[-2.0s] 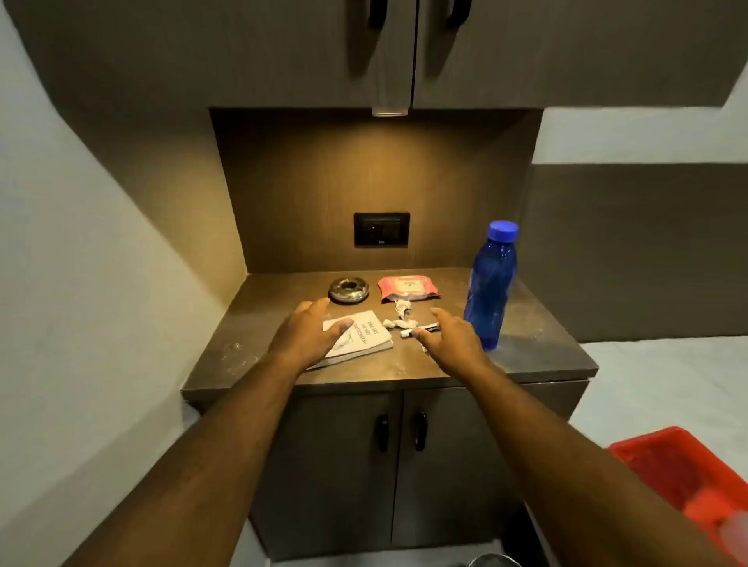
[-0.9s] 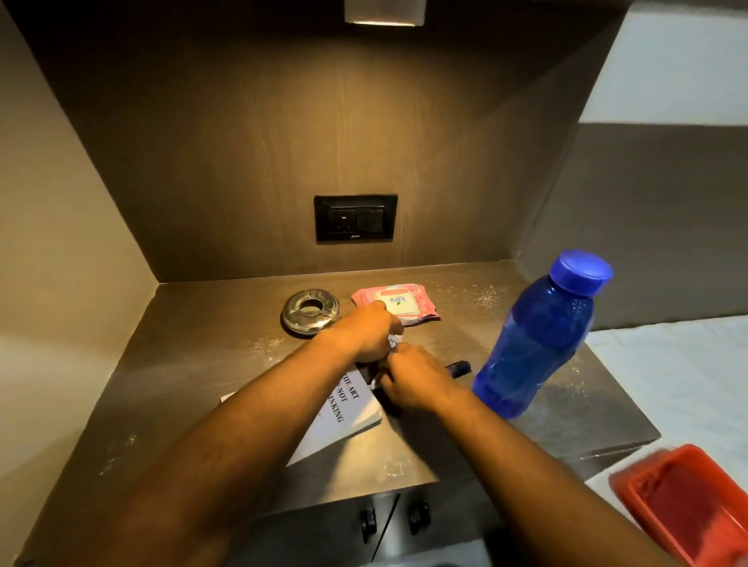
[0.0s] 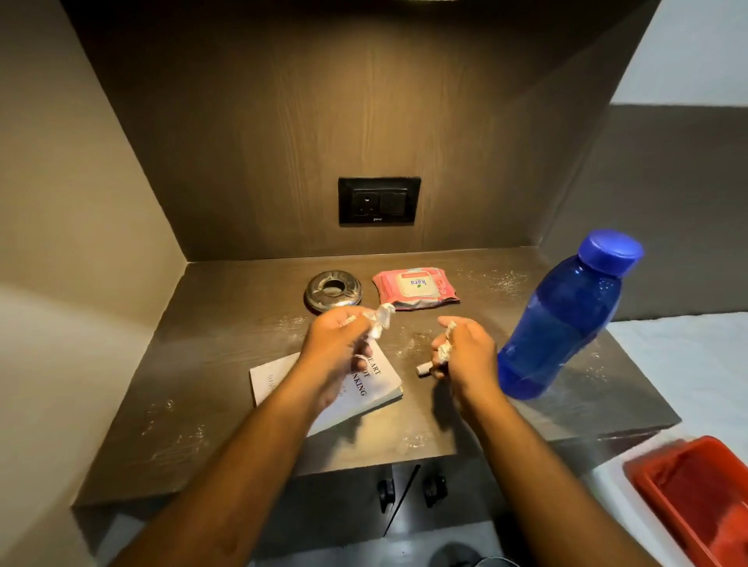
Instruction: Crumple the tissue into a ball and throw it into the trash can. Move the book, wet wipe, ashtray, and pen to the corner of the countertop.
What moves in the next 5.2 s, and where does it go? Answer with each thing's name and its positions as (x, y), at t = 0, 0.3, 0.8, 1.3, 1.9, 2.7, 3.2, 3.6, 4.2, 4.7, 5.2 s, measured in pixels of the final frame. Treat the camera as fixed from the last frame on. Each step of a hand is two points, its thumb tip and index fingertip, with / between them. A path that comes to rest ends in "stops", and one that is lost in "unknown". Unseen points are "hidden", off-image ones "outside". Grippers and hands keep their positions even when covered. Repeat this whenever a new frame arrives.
crumpled white tissue: (380, 319) (474, 446) outside hidden hidden hidden hidden hidden hidden hidden hidden
crumpled white tissue: (444, 347) (510, 459) outside hidden hidden hidden hidden hidden hidden hidden hidden
white paperback book: (339, 392) (339, 392) (339, 392) (339, 392) (339, 392) (339, 392) (328, 394) (320, 392) (189, 312) (181, 286) (197, 281)
left hand: (374, 323)/(380, 321) (503, 461)/(511, 456) outside outside outside (448, 480)/(429, 409) (316, 394)/(302, 357) (304, 405)/(295, 374) (172, 328)/(172, 314) (172, 338)/(178, 328) (347, 304)/(350, 306)
right hand: (453, 331)/(439, 318) (504, 419)/(474, 421) outside outside outside (496, 450)/(512, 393) (380, 397)/(392, 386) (376, 369)/(374, 362) (225, 347)/(232, 348) (217, 336)/(221, 331) (424, 316)/(427, 316)

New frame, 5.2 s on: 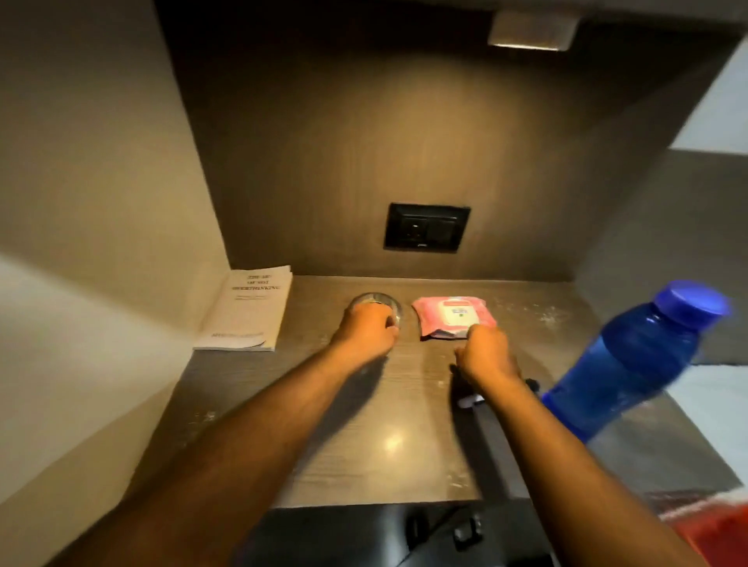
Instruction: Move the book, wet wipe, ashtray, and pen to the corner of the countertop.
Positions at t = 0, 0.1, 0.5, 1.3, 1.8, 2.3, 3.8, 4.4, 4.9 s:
pink wet wipe pack: (455, 316) (455, 316) (461, 315) (327, 275) (244, 297) (227, 286) (238, 309) stops
round metal ashtray: (375, 303) (375, 303) (375, 303) (375, 303) (375, 303) (367, 313) (237, 268) (246, 275) (246, 275)
black and white marker pen: (477, 399) (477, 399) (477, 399) (477, 399) (477, 399) (477, 399) hidden (501, 392) (455, 350)
left hand: (392, 329)/(394, 331) (425, 344)/(424, 338) (442, 316)/(433, 309) (303, 285)/(304, 279) (226, 326)/(213, 327) (263, 297)/(258, 298) (237, 293)/(238, 293) (485, 398)/(461, 390) (439, 368)/(432, 372)
right hand: (467, 347)/(469, 347) (490, 374)/(490, 374) (494, 334)/(495, 335) (332, 302)/(327, 291) (252, 336)/(248, 330) (381, 303)/(397, 306) (257, 292)/(242, 289) (501, 347)/(504, 346) (470, 335)/(474, 344)

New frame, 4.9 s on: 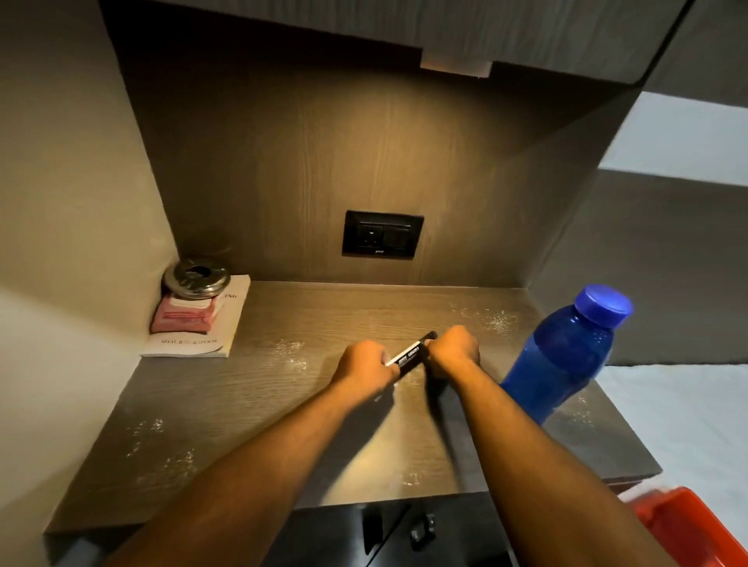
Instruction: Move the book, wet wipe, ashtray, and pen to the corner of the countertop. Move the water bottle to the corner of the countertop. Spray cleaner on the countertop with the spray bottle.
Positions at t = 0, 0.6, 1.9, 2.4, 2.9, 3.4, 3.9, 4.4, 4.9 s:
black and white marker pen: (409, 353) (230, 311) (224, 310) stops
blue water bottle: (563, 354) (563, 354) (563, 354) (556, 350) (292, 276) (124, 304) (124, 317) stops
left hand: (392, 370)/(386, 374) (218, 337)/(216, 323) (459, 401)/(454, 368) (544, 408)/(530, 360) (304, 331)/(274, 306) (164, 354)/(118, 329) (257, 353)/(241, 352) (616, 502)/(615, 501) outside
right hand: (424, 339)/(427, 346) (224, 312)/(227, 312) (486, 400)/(482, 410) (524, 343)/(576, 320) (250, 282)/(299, 244) (69, 320)/(123, 258) (283, 321)/(321, 303) (675, 455)/(670, 458) outside

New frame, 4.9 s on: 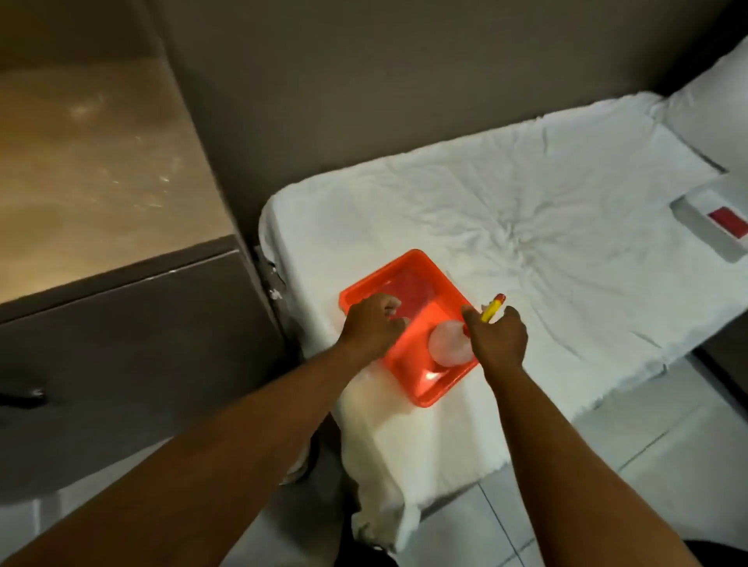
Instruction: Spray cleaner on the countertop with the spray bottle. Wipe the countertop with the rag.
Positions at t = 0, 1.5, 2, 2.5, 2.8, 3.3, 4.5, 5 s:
spray bottle with yellow nozzle: (460, 339) outside outside outside outside (267, 300) (463, 337) (463, 337)
red rag: (408, 291) (408, 291) (408, 291) (408, 291) (408, 291) hidden (405, 297) (386, 309)
left hand: (408, 322)/(400, 306) outside unknown
right hand: (463, 306)/(485, 316) outside outside outside outside (222, 257)/(247, 268) (407, 320)/(418, 326) (391, 284)/(372, 285)

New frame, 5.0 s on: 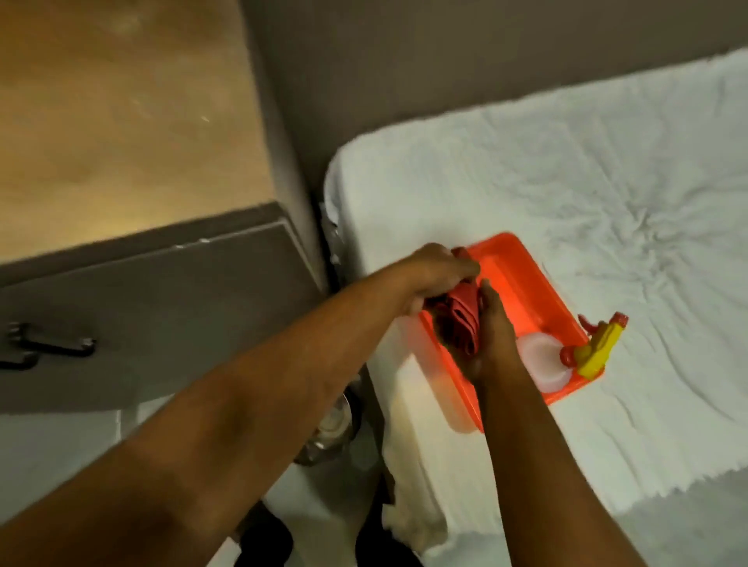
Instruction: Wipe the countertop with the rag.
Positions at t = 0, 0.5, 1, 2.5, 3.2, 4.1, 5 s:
red rag: (460, 311) outside outside (134, 69) (151, 17) outside (26, 11)
left hand: (472, 280)/(475, 283) outside outside outside outside outside outside
right hand: (474, 284)/(448, 280) outside outside (164, 60)/(221, 35) (175, 8)/outside outside (32, 32)/outside

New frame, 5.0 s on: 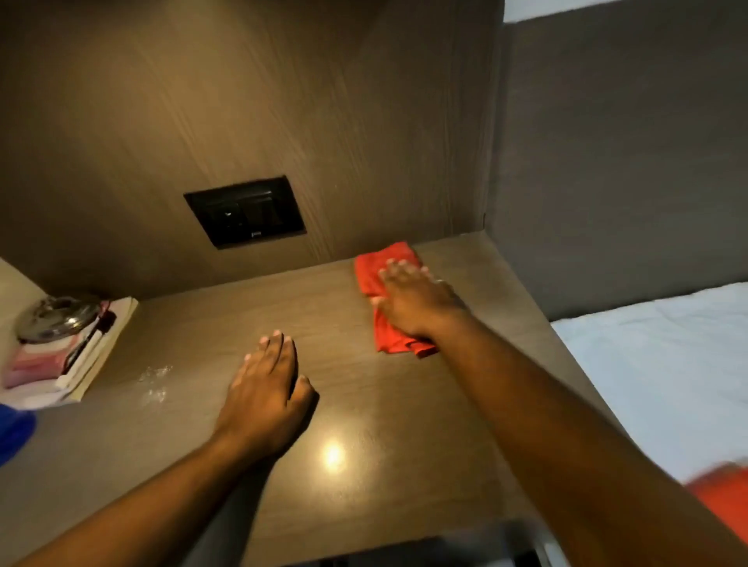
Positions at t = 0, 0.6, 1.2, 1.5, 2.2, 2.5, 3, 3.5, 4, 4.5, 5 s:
red rag: (394, 297) (510, 384) (504, 386) (403, 369) (382, 364) (186, 364) (138, 361) (235, 312) (273, 318) (70, 508) outside
left hand: (305, 373)/(287, 330) (307, 375)/(286, 334) (305, 377)/(286, 335) (306, 377)/(286, 333) (407, 363)/(396, 324) (218, 342)/(208, 314) (160, 345)/(147, 321) (258, 300)/(237, 275) (296, 308)/(294, 279) (108, 477)/(113, 423) outside
right hand: (368, 298)/(378, 267) (474, 381)/(484, 335) (481, 378)/(508, 336) (371, 363)/(408, 325) (482, 363)/(485, 360) (367, 352)/(383, 333) (359, 347)/(380, 320) (357, 349)/(378, 318) (361, 348)/(383, 320) (327, 370)/(357, 339) (252, 407)/(284, 368)

